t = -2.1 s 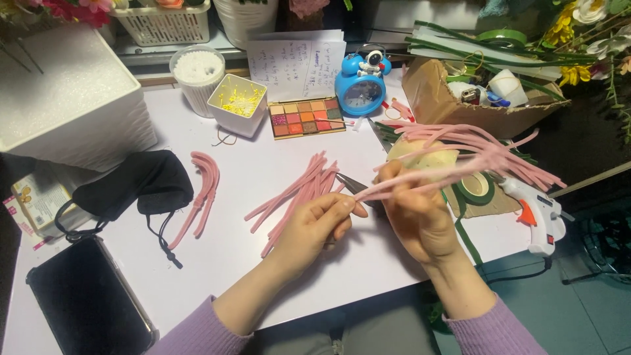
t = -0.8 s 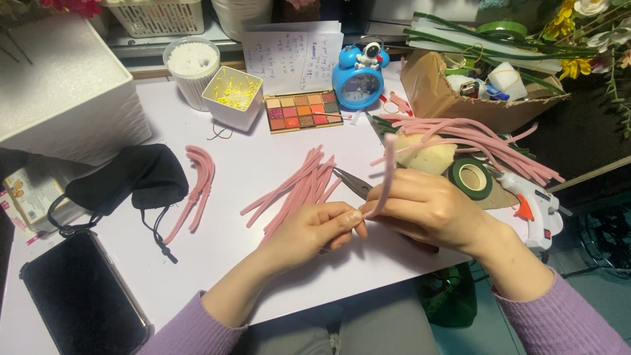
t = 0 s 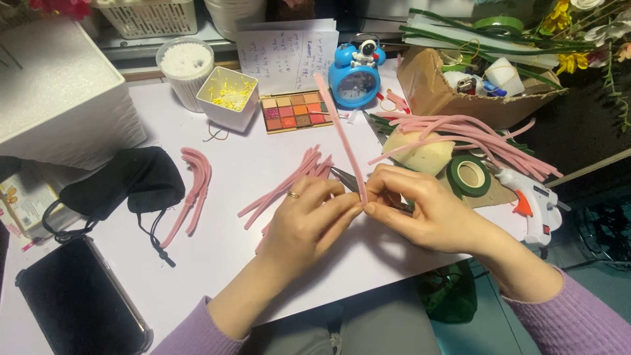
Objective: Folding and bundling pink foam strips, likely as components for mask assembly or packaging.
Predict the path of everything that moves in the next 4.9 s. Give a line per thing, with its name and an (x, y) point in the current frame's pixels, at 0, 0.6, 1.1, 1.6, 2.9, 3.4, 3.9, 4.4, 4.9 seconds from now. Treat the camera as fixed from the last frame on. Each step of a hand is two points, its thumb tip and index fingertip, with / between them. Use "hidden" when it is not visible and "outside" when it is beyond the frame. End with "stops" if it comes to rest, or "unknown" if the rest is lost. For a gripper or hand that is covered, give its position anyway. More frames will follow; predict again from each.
bundle of pink pipe cleaners: (361, 193) (353, 196) (320, 197) (322, 208) (324, 209) (327, 208) (332, 209) (335, 186) (340, 210)
left hand: (358, 210)/(361, 199) (345, 196)/(344, 193) (315, 174)/(314, 170) (317, 175)/(315, 172) (320, 178)/(317, 169) (328, 184)/(330, 180) (332, 197)/(331, 190) (331, 191)/(329, 187) (339, 198)/(350, 208)
right hand: (366, 209)/(373, 211) (359, 194)/(358, 198) (334, 171)/(327, 168) (324, 184)/(320, 179) (334, 183)/(335, 169) (333, 189)/(338, 178) (343, 202)/(341, 188) (344, 187)/(344, 188) (354, 195)/(349, 188)

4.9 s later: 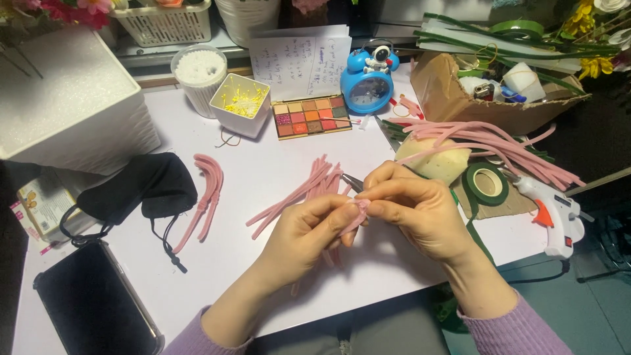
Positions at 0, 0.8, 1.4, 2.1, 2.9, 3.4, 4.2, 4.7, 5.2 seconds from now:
bundle of pink pipe cleaners: (354, 220) (359, 224) (360, 225) (332, 192) (328, 172) (328, 172) (337, 122) (333, 127) (343, 119)
left hand: (353, 208)/(364, 218) (349, 204)/(365, 206) (361, 213)/(371, 216) (325, 178)/(332, 191) (316, 144)/(315, 138) (311, 142)/(311, 145) (314, 146)/(315, 144) (315, 149)/(320, 151) (309, 142)/(327, 153)
right hand: (369, 205)/(364, 198) (364, 188)/(362, 187) (365, 184)/(366, 176) (327, 154)/(324, 150) (318, 140)/(324, 142) (314, 152)/(316, 140) (320, 130)/(316, 136) (312, 143)/(310, 139) (325, 126)/(330, 135)

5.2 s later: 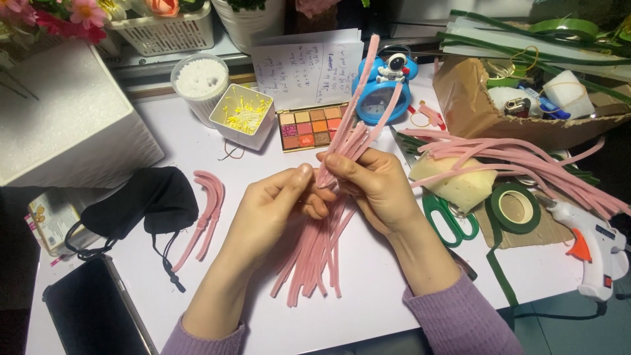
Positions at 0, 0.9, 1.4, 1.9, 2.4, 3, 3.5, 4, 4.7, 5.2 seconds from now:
bundle of pink pipe cleaners: (344, 146) (340, 157) (345, 152) (349, 168) (345, 160) (338, 148) (339, 154) (339, 163) (332, 170) (331, 175)
left hand: (306, 170)/(327, 180) (322, 182)/(328, 184) (324, 187)/(326, 175) (328, 193)/(338, 196) (328, 192)/(334, 200) (323, 179)/(328, 177) (323, 176)/(321, 166) (325, 186)/(322, 176) (319, 173)/(322, 165) (319, 176)/(323, 177)
right hand: (322, 156)/(328, 165) (319, 169)/(323, 170) (333, 153)/(337, 152) (329, 218)/(314, 182) (327, 191)/(320, 180) (323, 169)/(320, 165) (321, 161)/(325, 163) (324, 162)/(326, 155) (322, 165)/(330, 164) (320, 169)/(325, 158)

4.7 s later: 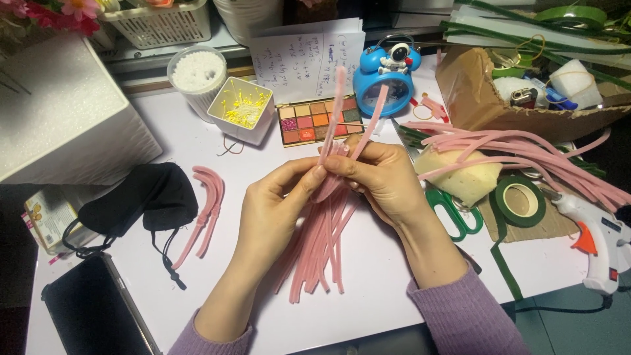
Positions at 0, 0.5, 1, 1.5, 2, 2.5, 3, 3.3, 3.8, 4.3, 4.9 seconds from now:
bundle of pink pipe cleaners: (335, 165) (334, 170) (336, 181) (335, 177) (311, 144) (319, 143) (345, 158) (344, 158) (337, 164) (333, 168) (328, 179)
left hand: (322, 168)/(325, 160) (322, 171)/(326, 172) (329, 179)/(328, 172) (342, 197)/(350, 172) (303, 165)/(316, 164) (322, 171)/(330, 169) (335, 179)/(347, 183) (334, 180)/(345, 182) (333, 177)/(341, 172) (330, 184)/(338, 180) (318, 172)/(335, 186)
right hand: (325, 160)/(333, 159) (323, 164)/(327, 153) (330, 165)/(329, 153) (332, 158)/(335, 156) (364, 126)/(354, 97) (325, 156)/(291, 155) (363, 123)/(330, 124) (366, 121)/(332, 121) (354, 137)/(315, 140) (351, 139)/(317, 135) (338, 149)/(304, 147)

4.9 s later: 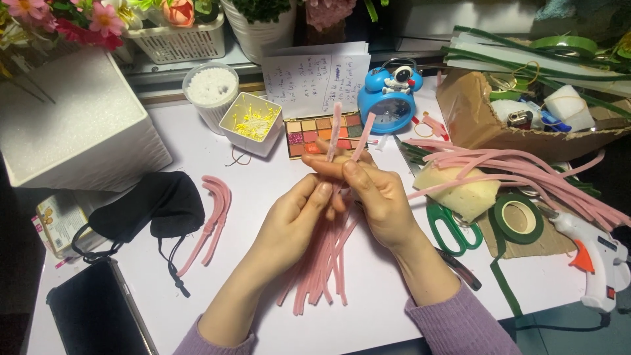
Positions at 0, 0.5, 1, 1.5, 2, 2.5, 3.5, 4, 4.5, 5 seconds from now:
bundle of pink pipe cleaners: (334, 191) (326, 197) (318, 202) (317, 189) (323, 189) (319, 191) (330, 213) (333, 195) (330, 197) (328, 207)
left hand: (325, 185)/(340, 198) (318, 184)/(337, 192) (319, 188)/(331, 191) (319, 181)/(328, 178) (327, 188)/(332, 179) (323, 184)/(331, 179) (330, 218)/(344, 224) (330, 199)/(338, 198) (326, 197)/(341, 202) (325, 199)/(342, 215)
right hand: (346, 163)/(313, 161) (342, 171)/(308, 169) (341, 175)/(304, 179) (325, 181)/(329, 176) (324, 180)/(332, 178) (334, 166)/(328, 177) (334, 215)/(335, 205) (330, 186)/(336, 185) (334, 201)/(335, 189) (335, 204)/(336, 197)

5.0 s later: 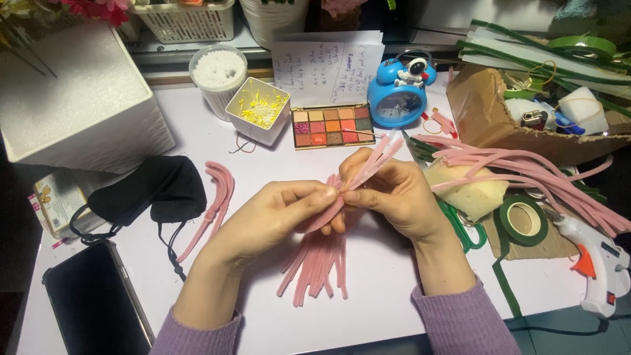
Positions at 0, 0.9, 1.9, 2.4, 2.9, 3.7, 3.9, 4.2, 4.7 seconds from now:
bundle of pink pipe cleaners: (337, 199) (345, 185) (349, 154) (339, 171) (341, 169) (365, 205) (421, 290) outside outside
left hand: (335, 190)/(351, 208) (334, 200)/(342, 192) (335, 174)/(329, 152) (334, 175)/(341, 172) (335, 175)/(346, 178) (360, 206)/(370, 222) (411, 286)/(411, 297) outside outside
right hand: (344, 196)/(346, 189) (356, 174)/(355, 169) (369, 147)/(365, 140) (334, 174)/(336, 162) (354, 159)/(358, 154) (364, 216)/(364, 179) (432, 303)/(429, 287) outside outside

